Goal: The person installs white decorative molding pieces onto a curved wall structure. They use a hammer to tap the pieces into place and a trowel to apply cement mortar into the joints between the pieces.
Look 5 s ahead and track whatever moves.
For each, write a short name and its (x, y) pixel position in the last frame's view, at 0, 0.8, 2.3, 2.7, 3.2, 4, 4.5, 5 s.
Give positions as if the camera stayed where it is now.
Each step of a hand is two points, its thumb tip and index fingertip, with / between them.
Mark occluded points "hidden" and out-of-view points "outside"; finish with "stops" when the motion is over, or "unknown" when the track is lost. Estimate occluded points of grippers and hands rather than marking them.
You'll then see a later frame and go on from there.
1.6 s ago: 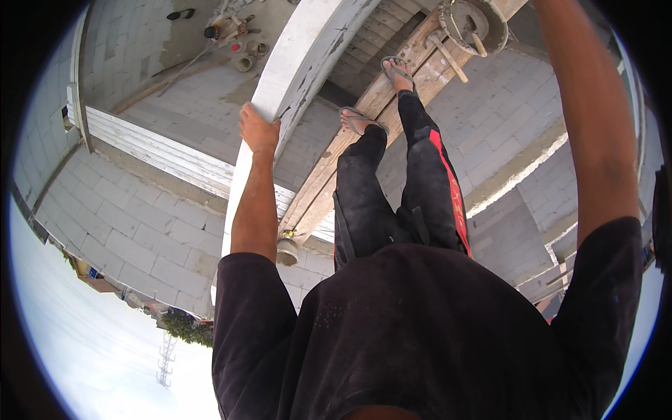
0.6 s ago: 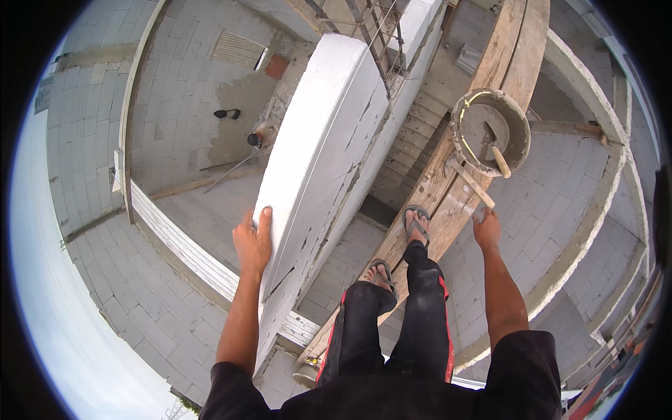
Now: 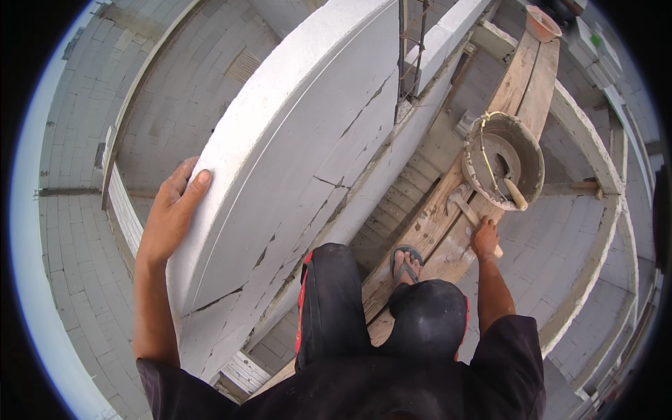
claw hammer with wooden handle: (469, 214) (218, 196) (205, 288) (250, 259) (396, 158) (413, 109) (432, 15) (427, 9)
left hand: (208, 175)/(204, 170) (174, 274)/(186, 261) (175, 278)/(185, 266) (176, 277)/(184, 255) (243, 167)/(232, 141) (236, 168)/(222, 141) (248, 162)/(231, 134) (172, 271)/(185, 256)
right hand: (478, 231)/(483, 221) (247, 301)/(268, 242) (243, 321)/(235, 302) (274, 311)/(291, 293) (399, 147)/(386, 157) (408, 102)/(401, 115) (437, 39)/(465, 43) (438, 42)/(455, 38)

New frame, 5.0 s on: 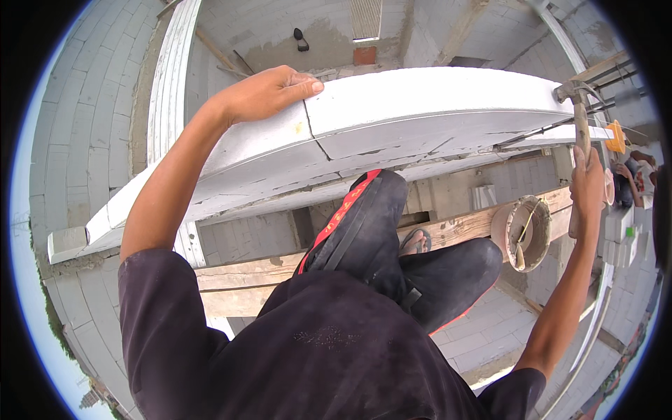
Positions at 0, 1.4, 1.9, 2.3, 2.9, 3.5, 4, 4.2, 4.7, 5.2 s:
claw hammer with wooden handle: (582, 128) (411, 135) (516, 124) (599, 138) (576, 118) (527, 228) (466, 245) (457, 250) stops
left hand: (335, 87)/(324, 90) (316, 93)/(303, 98) (410, 84)/(380, 73) (472, 81)/(445, 63) (503, 86)/(480, 57) (507, 88)/(482, 49) (501, 75)/(476, 44) (495, 73)/(475, 50) (477, 94)/(469, 75) (454, 300)/(430, 279)
right hand: (578, 146)/(581, 149) (428, 178)/(446, 170) (512, 149)/(523, 145) (587, 140)/(583, 145) (572, 130)/(580, 135) (507, 236)/(507, 236) (449, 254)/(457, 257) (447, 259)/(457, 261) (444, 320)/(406, 322) (451, 394)/(417, 397)

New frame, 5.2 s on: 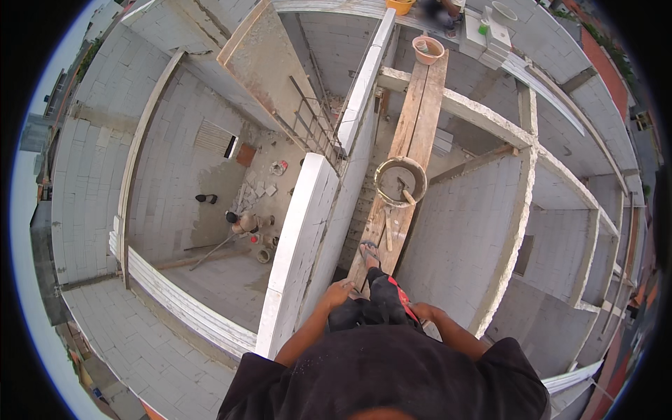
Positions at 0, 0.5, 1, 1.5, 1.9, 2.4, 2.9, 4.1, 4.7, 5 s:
mortar-caked bucket with yellow handle: (400, 182) (400, 182) (400, 182) (400, 182) (400, 182) (400, 182) (400, 182) (397, 177) (411, 204) (425, 254)
left hand: (354, 283)/(351, 280) (330, 332)/(330, 324) (320, 330)/(325, 325) (324, 330)/(333, 326) (320, 339)/(322, 335) (315, 331)/(314, 322) (329, 328)/(329, 320) (360, 292)/(332, 275) (360, 289)/(336, 275) (324, 301)/(321, 305)
right hand: (404, 302)/(406, 312) (414, 307)/(415, 308) (407, 267)/(406, 266) (417, 274)/(413, 268) (423, 301)/(420, 293) (419, 318)/(418, 312) (429, 273)/(428, 268) (368, 181)/(379, 179) (440, 208)/(436, 218) (447, 251)/(441, 259)

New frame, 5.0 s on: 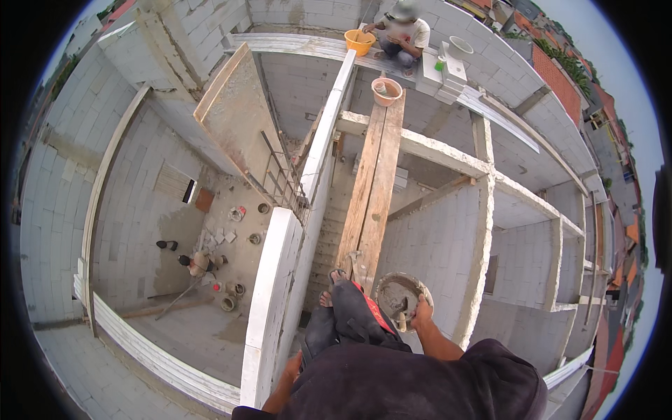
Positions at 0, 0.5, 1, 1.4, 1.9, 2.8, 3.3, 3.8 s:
mortar-caked bucket with yellow handle: (402, 298) (428, 318) (412, 236) (396, 157) (389, 137) stops
left hand: (308, 353)/(304, 355) (312, 356)/(310, 358) (359, 242)/(343, 242) (404, 234)/(386, 224) (412, 221)/(393, 214) (332, 293)/(332, 296) (328, 290)/(338, 285) (334, 338)/(342, 344)
right hand: (423, 292)/(418, 300) (453, 320)/(445, 326) (426, 231)/(424, 239) (402, 158)/(408, 164) (398, 142)/(403, 139) (408, 248)/(408, 265) (389, 239)/(395, 247) (409, 185)/(404, 177)

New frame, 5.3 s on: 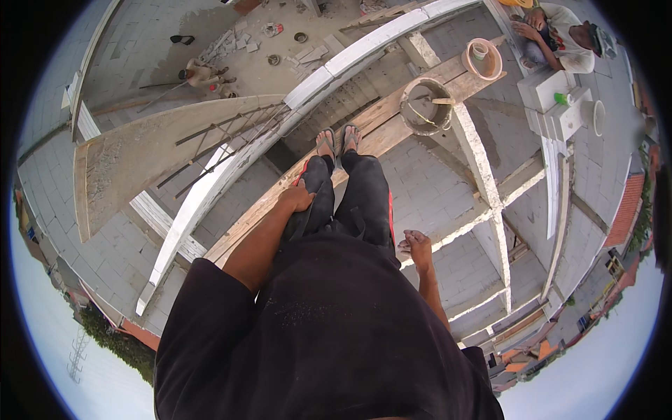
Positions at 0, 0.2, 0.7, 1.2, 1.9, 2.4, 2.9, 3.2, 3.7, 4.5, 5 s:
trowel with wooden handle: (434, 101) (434, 101) (434, 101) (434, 101) (436, 102) (438, 110) (429, 120) (423, 119) (431, 119) (442, 120) (382, 72)
left hand: (314, 194)/(299, 179) (310, 185)/(296, 169) (322, 171)/(298, 162) (329, 127)/(319, 117) (340, 105)/(334, 102) (338, 112)/(333, 108) (338, 108)/(332, 105) (336, 108)/(330, 105) (333, 109)/(328, 107) (340, 114)/(331, 114) (346, 118)/(338, 117)
right hand: (408, 234)/(404, 232) (421, 205)/(423, 201) (437, 123)/(455, 114) (426, 134)/(426, 127) (442, 108)/(442, 104) (447, 124)/(448, 125) (430, 125)/(439, 125) (423, 132)/(432, 136) (425, 135)/(430, 141) (437, 137)/(439, 145) (393, 89)/(400, 90)

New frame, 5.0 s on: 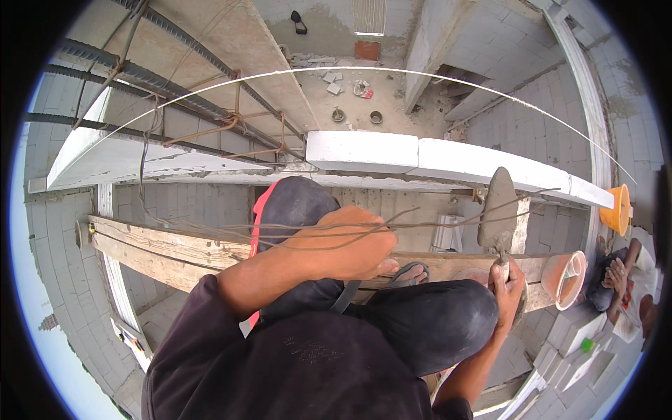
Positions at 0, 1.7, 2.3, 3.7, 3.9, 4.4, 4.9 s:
trowel with wooden handle: (499, 223) (441, 162) (472, 209) (503, 192) (553, 239) (469, 323) (492, 325)
left hand: (393, 267)/(376, 247) (386, 284)/(379, 259) (390, 286)/(370, 268) (378, 273)/(369, 249) (384, 274)/(373, 253) (391, 260)/(382, 243) (399, 256)/(386, 240)
right hand: (495, 266)/(496, 271) (466, 191)/(472, 179) (475, 247)/(482, 242) (519, 221)/(509, 228) (550, 277)/(540, 278) (469, 332)/(476, 334) (480, 352)/(479, 353)

